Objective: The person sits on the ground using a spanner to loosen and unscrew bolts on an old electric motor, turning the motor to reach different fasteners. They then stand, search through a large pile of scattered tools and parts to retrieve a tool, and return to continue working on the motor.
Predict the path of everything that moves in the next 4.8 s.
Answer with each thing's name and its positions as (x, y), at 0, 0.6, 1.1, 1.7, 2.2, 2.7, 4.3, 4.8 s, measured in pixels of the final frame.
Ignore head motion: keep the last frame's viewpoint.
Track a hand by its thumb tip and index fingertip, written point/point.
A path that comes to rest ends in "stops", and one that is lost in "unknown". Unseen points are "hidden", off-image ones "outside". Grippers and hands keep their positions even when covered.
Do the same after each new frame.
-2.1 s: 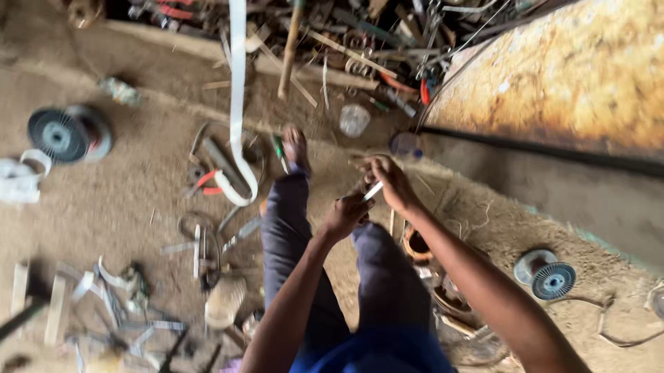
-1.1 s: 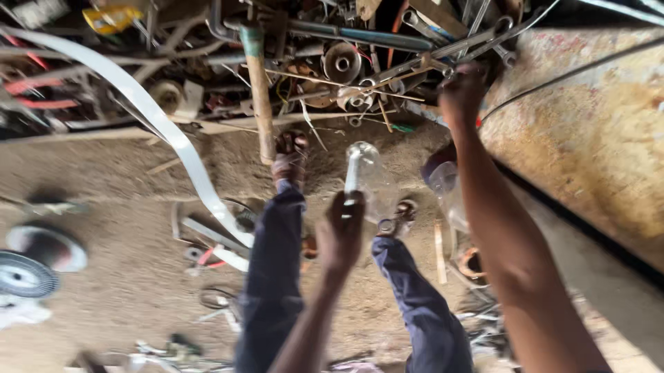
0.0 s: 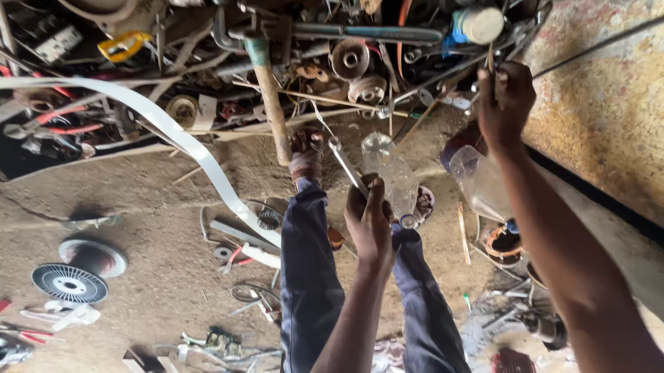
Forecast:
short silver ring spanner: (358, 181) (362, 189) (354, 193) (349, 192) (356, 191) (361, 190) (358, 185) (342, 188)
teal and white bottle: (477, 25) hidden hidden hidden hidden hidden (335, 81) (339, 87)
long chrome ring spanner: hidden (432, 80) hidden hidden hidden (465, 100) (505, 111) (505, 111)
left hand: (378, 182)/(381, 181) (380, 187)/(382, 186) (372, 194)/(373, 194) (370, 191)/(372, 194) (379, 191)/(379, 189) (381, 188)/(380, 186) (379, 189)/(376, 187) (364, 186)/(360, 183)
right hand: (482, 69)/(494, 71) (429, 118)/(429, 117) (375, 92)/(386, 40) (388, 100)/(392, 51) (391, 94)/(405, 47) (427, 169)/(443, 130) (331, 81)/(322, 63) (420, 52)/(429, 38)

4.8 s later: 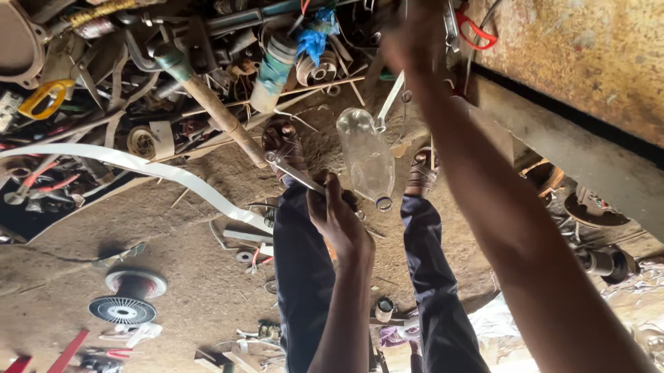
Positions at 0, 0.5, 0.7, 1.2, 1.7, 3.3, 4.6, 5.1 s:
short silver ring spanner: (309, 183) (323, 180) (317, 183) (317, 182) (324, 175) (333, 176) (333, 177) (339, 172)
red-handled saw: (473, 30) (321, 60) (237, 76) (107, 9) stops
flat rusty metal blade: (364, 44) (364, 44) (364, 44) (364, 44) (328, 48) (320, 50) stops
left hand: (330, 177)/(328, 172) (346, 173)/(346, 173) (338, 176)/(339, 174) (339, 178)/(338, 175) (350, 170)/(347, 166) (358, 172)/(352, 168) (355, 171)/(349, 165) (363, 168)/(359, 164)

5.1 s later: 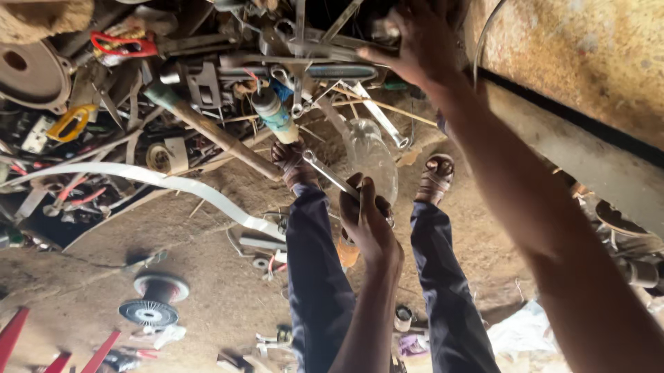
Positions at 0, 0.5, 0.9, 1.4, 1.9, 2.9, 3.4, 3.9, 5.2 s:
right hand: (363, 59)/(393, 30) (338, 36)/outside (347, 85)/(377, 33) (349, 76)/(381, 30) (333, 18)/(360, 7) (363, 3)/outside unknown

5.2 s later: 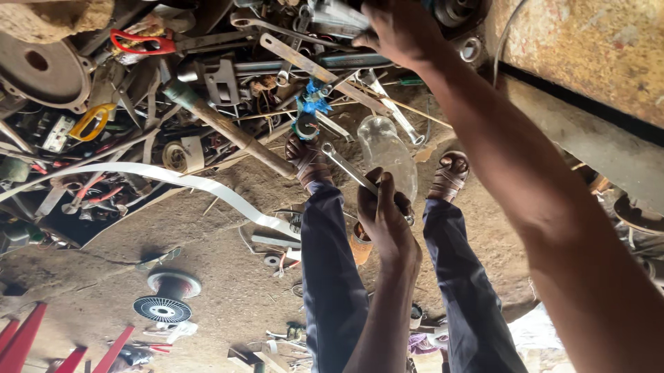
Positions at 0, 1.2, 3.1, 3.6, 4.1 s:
short silver ring spanner: (362, 179) (341, 194) (350, 188) (354, 183) (351, 182)
medium chrome ring spanner: (342, 12) (295, 101) stops
left hand: (387, 175)/(385, 169) (361, 183)/(356, 178) (370, 177)/(369, 178) stops
right hand: (351, 46)/outside (450, 52)/(432, 64) unknown

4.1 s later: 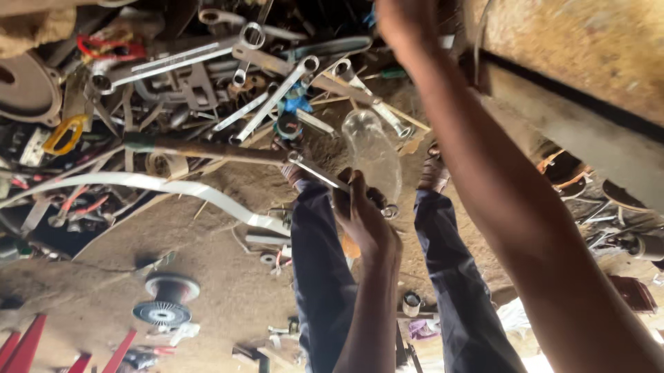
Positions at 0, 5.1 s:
right hand: outside (377, 13)/outside

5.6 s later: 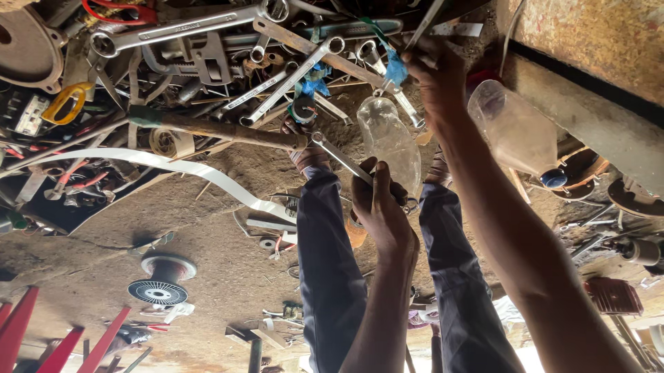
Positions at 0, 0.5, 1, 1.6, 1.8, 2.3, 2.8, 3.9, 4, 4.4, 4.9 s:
short silver ring spanner: (357, 169) (356, 166) (358, 157) (352, 146) (366, 158) (420, 307) (470, 340) outside outside outside outside
slim offset ring spanner: (417, 36) (513, 49) (460, 124) (466, 193) (482, 231) (534, 367) outside outside outside outside outside
left hand: (381, 165)/(379, 160) (379, 162)/(379, 155) (376, 164)/(383, 145) (365, 166)/(389, 163) (388, 174)/(404, 173) (437, 316)/(453, 312) outside/(442, 352) outside outside outside outside
right hand: (403, 62)/(408, 47) (513, 64)/(514, 43) (472, 139)/(463, 119) (493, 204)/(477, 186) (498, 247)/(483, 221) outside/(522, 350) outside outside outside outside outside

